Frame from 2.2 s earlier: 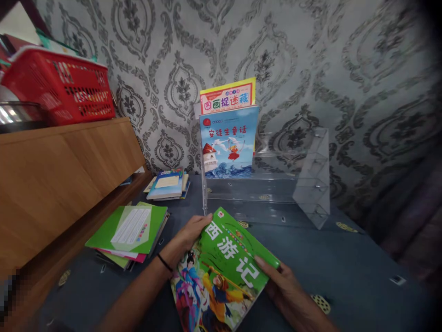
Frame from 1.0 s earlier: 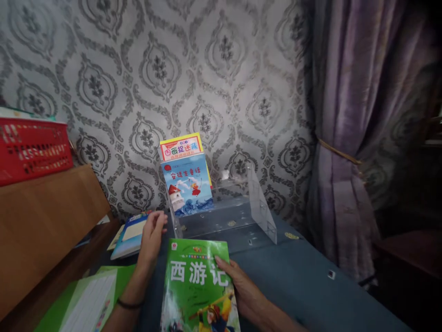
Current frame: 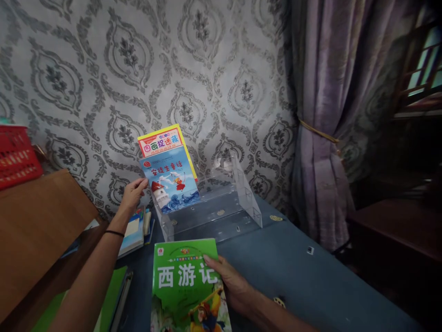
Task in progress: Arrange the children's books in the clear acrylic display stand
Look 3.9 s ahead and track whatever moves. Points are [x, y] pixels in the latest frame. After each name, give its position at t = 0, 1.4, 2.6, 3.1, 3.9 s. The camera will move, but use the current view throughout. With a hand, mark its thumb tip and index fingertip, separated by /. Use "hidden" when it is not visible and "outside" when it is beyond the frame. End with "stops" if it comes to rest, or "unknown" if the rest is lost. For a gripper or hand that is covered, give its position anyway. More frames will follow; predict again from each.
green Journey to the West book: [189, 297] [193, 299] [195, 301] [194, 297] [164, 179]
blue Andersen fairy tales book: [172, 182] [173, 181] [220, 166] stops
left hand: [148, 180]/[149, 183] [156, 178]/[152, 177] [197, 164]/[194, 154] [173, 185]/[173, 181] [138, 172]/[145, 170]
right hand: [202, 256]/[193, 259] [206, 275]/[196, 267] [207, 273]/[198, 267] [209, 250]/[203, 249] [166, 147]/[166, 148]

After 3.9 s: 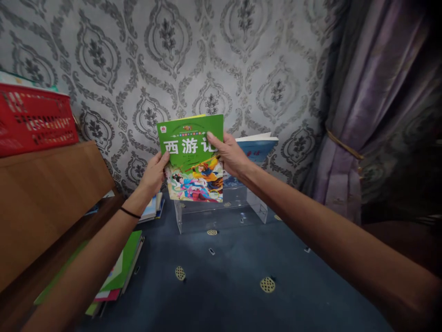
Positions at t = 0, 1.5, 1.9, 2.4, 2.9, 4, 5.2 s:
green Journey to the West book: [194, 161] [192, 272] [192, 269] [194, 271] [191, 270] [206, 315] [178, 278]
left hand: [172, 152]/[175, 151] [199, 238]/[195, 238] [214, 310]/[210, 269] [205, 297]/[205, 282] [173, 259]/[173, 252] outside [131, 294]/[137, 285]
right hand: [206, 133]/[201, 134] [219, 261]/[214, 244] [231, 300]/[221, 269] [236, 292]/[225, 280] [235, 295]/[225, 281] outside [214, 252]/[217, 243]

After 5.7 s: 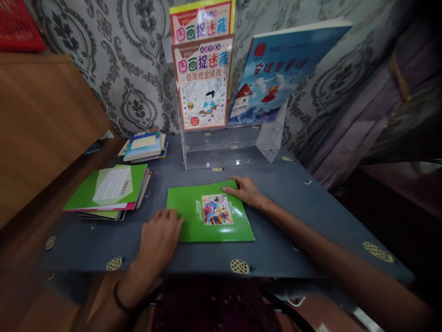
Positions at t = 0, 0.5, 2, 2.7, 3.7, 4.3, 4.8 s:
left hand: [183, 219]/[182, 219] [209, 212]/[202, 190] [191, 190]/[186, 189] [188, 190]/[189, 186] [197, 237]/[205, 224] [204, 236]/[207, 223] unknown
right hand: [222, 188]/[227, 189] [223, 187]/[226, 188] [219, 202]/[213, 195] [223, 205]/[225, 189] [172, 207]/[164, 201] [178, 201]/[168, 189] [200, 201]/[191, 185]

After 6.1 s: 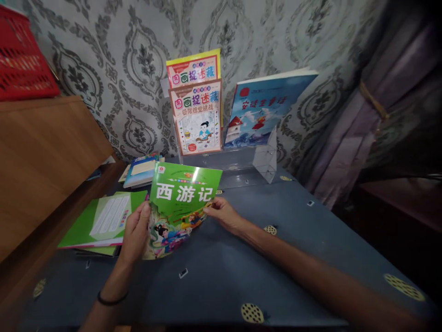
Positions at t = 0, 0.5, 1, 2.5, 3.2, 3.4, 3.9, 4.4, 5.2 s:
green Journey to the West book: [180, 210] [191, 217] [187, 90] [196, 110] [202, 114] [202, 121] [202, 122] [201, 122] [199, 123]
right hand: [203, 210]/[199, 207] [209, 208]/[205, 212] [213, 95]/[214, 88] [221, 108]/[223, 81] [218, 113]/[223, 77] [216, 117]/[214, 90] [214, 111]/[212, 94] [212, 128]/[213, 119] [210, 137]/[211, 128]

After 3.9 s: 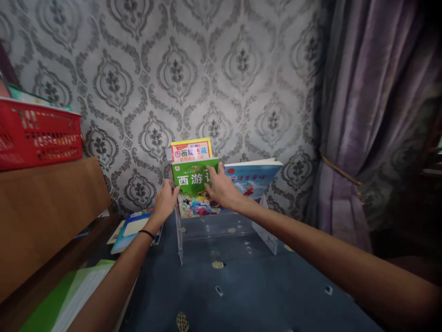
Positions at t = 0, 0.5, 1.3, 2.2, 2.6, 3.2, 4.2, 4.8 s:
right hand: [208, 183]/[206, 170] [206, 195]/[208, 187] [205, 202]/[206, 194] [208, 192]/[203, 183] [203, 169]/[198, 159] [200, 169]/[203, 168] [205, 172]/[208, 168] [208, 170]/[208, 168]

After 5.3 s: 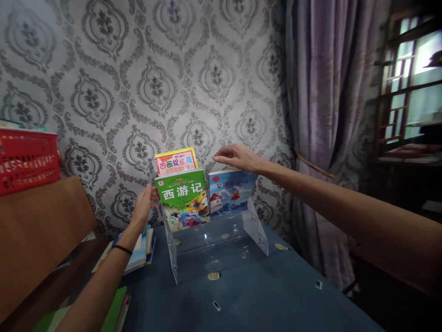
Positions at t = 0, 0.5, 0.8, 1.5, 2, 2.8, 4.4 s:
blue Andersen fairy tales book: [231, 193] [231, 192] [229, 190] [230, 173] [223, 155] [222, 151] [219, 154]
left hand: [152, 183]/[158, 191] [149, 183]/[153, 186] [172, 179]/[169, 172] [176, 180]/[172, 174] stops
right hand: [212, 160]/[214, 164] [238, 174]/[245, 173] [240, 172]/[240, 173] [244, 154]/[238, 158] [238, 132]/[236, 139] [236, 129]/[237, 135] [230, 130]/[232, 137]

